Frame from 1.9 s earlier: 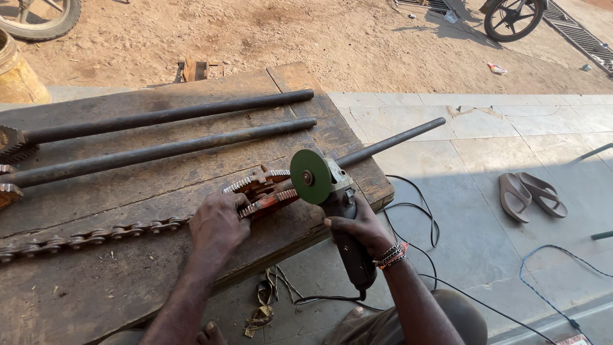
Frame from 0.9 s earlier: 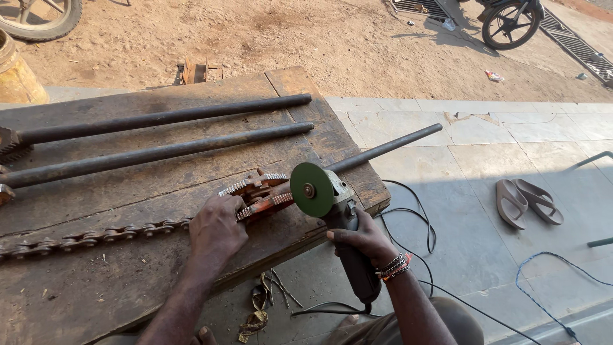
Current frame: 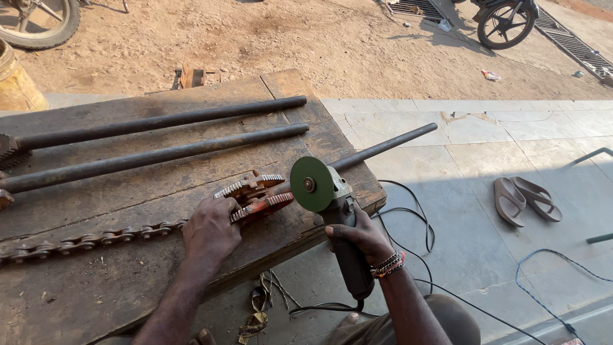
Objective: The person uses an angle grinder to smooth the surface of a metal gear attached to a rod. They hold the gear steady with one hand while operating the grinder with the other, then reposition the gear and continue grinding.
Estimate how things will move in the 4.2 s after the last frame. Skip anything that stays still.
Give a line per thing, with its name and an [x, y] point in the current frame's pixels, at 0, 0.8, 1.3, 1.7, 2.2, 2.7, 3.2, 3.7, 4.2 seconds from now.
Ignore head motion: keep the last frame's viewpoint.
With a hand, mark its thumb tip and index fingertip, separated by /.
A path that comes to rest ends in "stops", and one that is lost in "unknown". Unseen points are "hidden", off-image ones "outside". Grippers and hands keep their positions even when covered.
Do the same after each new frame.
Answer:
angle grinder with green disc: [340, 218] [340, 222] [340, 223] [336, 217] [339, 216] [340, 221] [341, 222] [339, 216] [354, 228]
left hand: [226, 221]/[235, 208] [228, 225]/[235, 206] [228, 225]/[237, 205] [228, 227]/[235, 205] [226, 223]/[234, 208] [226, 223]/[234, 204] [226, 223]/[237, 206] [226, 225]/[237, 206] [238, 208]/[227, 196]
right hand: [330, 230]/[336, 211] [325, 231]/[332, 209] [328, 233]/[334, 214] [324, 229]/[331, 206] [328, 228]/[336, 209] [326, 230]/[333, 210] [328, 233]/[335, 209] [326, 230]/[334, 207] [345, 239]/[349, 221]

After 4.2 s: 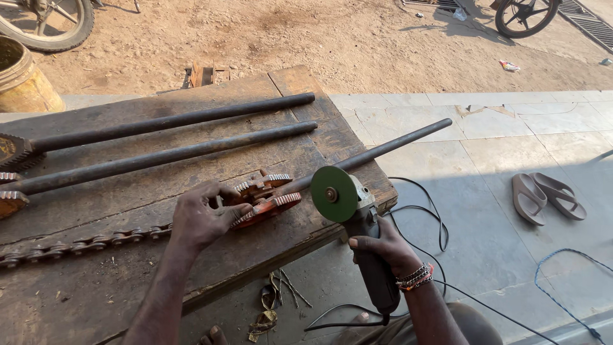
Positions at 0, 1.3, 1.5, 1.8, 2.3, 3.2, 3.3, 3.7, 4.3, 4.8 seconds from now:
angle grinder with green disc: [362, 228] [341, 227] [338, 227] [342, 232] [333, 218] [331, 212] [332, 213] [334, 216] [328, 209] [332, 216]
orange toothed chain wrench with long rod handle: [267, 196] [275, 216] [276, 217] [274, 218] [276, 214] [274, 209] [274, 211] [271, 210] stops
left hand: [245, 209]/[234, 197] [248, 215]/[258, 208] [251, 213]/[257, 207] [252, 211]/[256, 205] [255, 214]/[256, 206] [245, 209]/[252, 203] stops
right hand: [352, 240]/[357, 221] [330, 244]/[335, 220] [327, 244]/[334, 220] [326, 246]/[332, 221] [321, 236]/[330, 211] [321, 228]/[329, 205] [321, 229]/[329, 206] [320, 231]/[330, 206] [318, 228]/[328, 203] [320, 234]/[330, 207]

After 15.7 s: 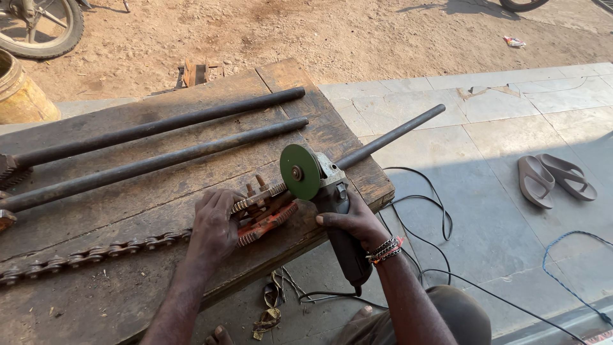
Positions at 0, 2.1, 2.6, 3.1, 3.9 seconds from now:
angle grinder with green disc: [331, 203] hidden hidden hidden [303, 223]
orange toothed chain wrench with long rod handle: [263, 212] [404, 174] stops

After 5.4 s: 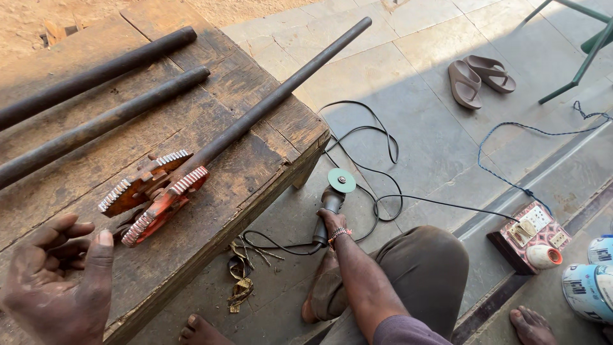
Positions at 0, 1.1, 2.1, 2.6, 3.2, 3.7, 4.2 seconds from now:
angle grinder with green disc: [331, 203] [326, 216] stops
orange toothed chain wrench with long rod handle: [155, 195] [145, 194] hidden hidden [144, 203] [187, 207] [137, 196]
left hand: [104, 238]/[73, 229] [192, 249]/[173, 237] unknown
right hand: [317, 210]/[328, 216] [248, 276]/[266, 266] [427, 218]/[416, 212] [380, 197]/[421, 145] [233, 219]/[227, 175] [256, 176]/[260, 125] [265, 174]/[267, 132]

